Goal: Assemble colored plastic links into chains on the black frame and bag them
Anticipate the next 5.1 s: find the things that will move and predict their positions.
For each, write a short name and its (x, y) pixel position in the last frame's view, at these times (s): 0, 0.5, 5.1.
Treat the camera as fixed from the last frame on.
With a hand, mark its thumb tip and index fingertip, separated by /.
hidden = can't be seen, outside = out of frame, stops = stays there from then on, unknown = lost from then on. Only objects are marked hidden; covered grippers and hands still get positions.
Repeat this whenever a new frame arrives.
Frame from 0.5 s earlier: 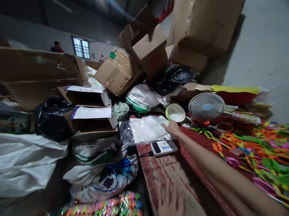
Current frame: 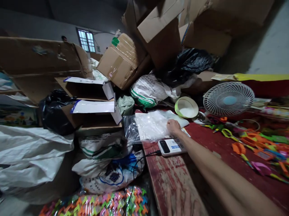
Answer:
clear plastic bag: (158, 124) (238, 95) hidden
right hand: (164, 122)/(167, 123) (251, 84)/(242, 91) unknown

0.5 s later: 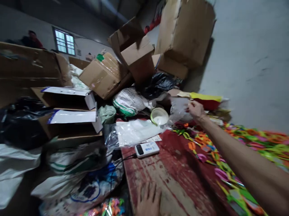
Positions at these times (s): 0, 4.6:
clear plastic bag: (179, 111) outside
left hand: (166, 209)/(161, 190) (214, 211)/outside
right hand: (188, 104)/(185, 108) outside

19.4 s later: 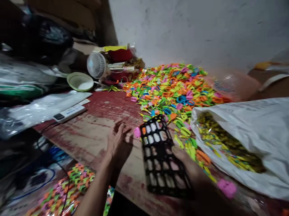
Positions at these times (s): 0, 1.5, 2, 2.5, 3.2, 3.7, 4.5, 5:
black plastic grid frame: (163, 157) (139, 168) (135, 169) (139, 170) (136, 168) (136, 168) (144, 170) (144, 171)
orange plastic link: hidden (133, 130) (131, 134) (119, 140) (117, 142) (117, 142) (125, 143) (127, 142)
pink plastic link: (137, 133) (137, 133) (137, 133) (137, 133) (137, 133) (137, 133) (147, 130) (135, 139)
left hand: (125, 122)/(126, 121) (125, 152)/(122, 145) (125, 153)/(119, 147) (121, 152)/(119, 143) (118, 146)/(121, 145) (118, 147)/(122, 149) (126, 150)/(128, 151) (127, 150)/(130, 148)
right hand: (168, 145)/(155, 146) (123, 138)/(125, 144) (118, 143)/(123, 144) (117, 147)/(116, 145) (129, 155)/(130, 152) (130, 155)/(130, 151) (142, 139)/(143, 141) (132, 144)/(131, 141)

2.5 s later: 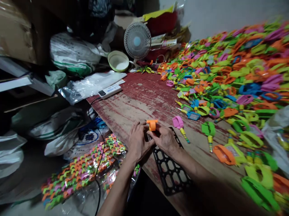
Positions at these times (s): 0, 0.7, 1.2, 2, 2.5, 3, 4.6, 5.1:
black plastic grid frame: (172, 163) (169, 160) (169, 160) (179, 166) (178, 167) (178, 167) (180, 173) (178, 164)
orange plastic link: (152, 125) (149, 126) (149, 126) (157, 129) (160, 129) (162, 130) (158, 131) (160, 134)
pink plastic link: (178, 122) (178, 122) (178, 122) (189, 122) (171, 129) stops
green plastic link: (208, 128) (208, 128) (208, 128) (208, 128) (208, 128) (208, 128) (182, 126) (176, 127)
left hand: (151, 138)/(150, 127) (151, 131)/(153, 131) (151, 132)/(153, 134) (159, 137)/(160, 138) (159, 138)/(162, 136) (159, 138)/(163, 134) (163, 138)/(165, 139) (163, 137)/(165, 141)
right hand: (149, 131)/(147, 129) (162, 144)/(162, 141) (162, 144)/(162, 140) (179, 130)/(178, 133) (166, 133)/(163, 129) (164, 133)/(161, 130) (174, 133)/(174, 138) (175, 136)/(171, 138)

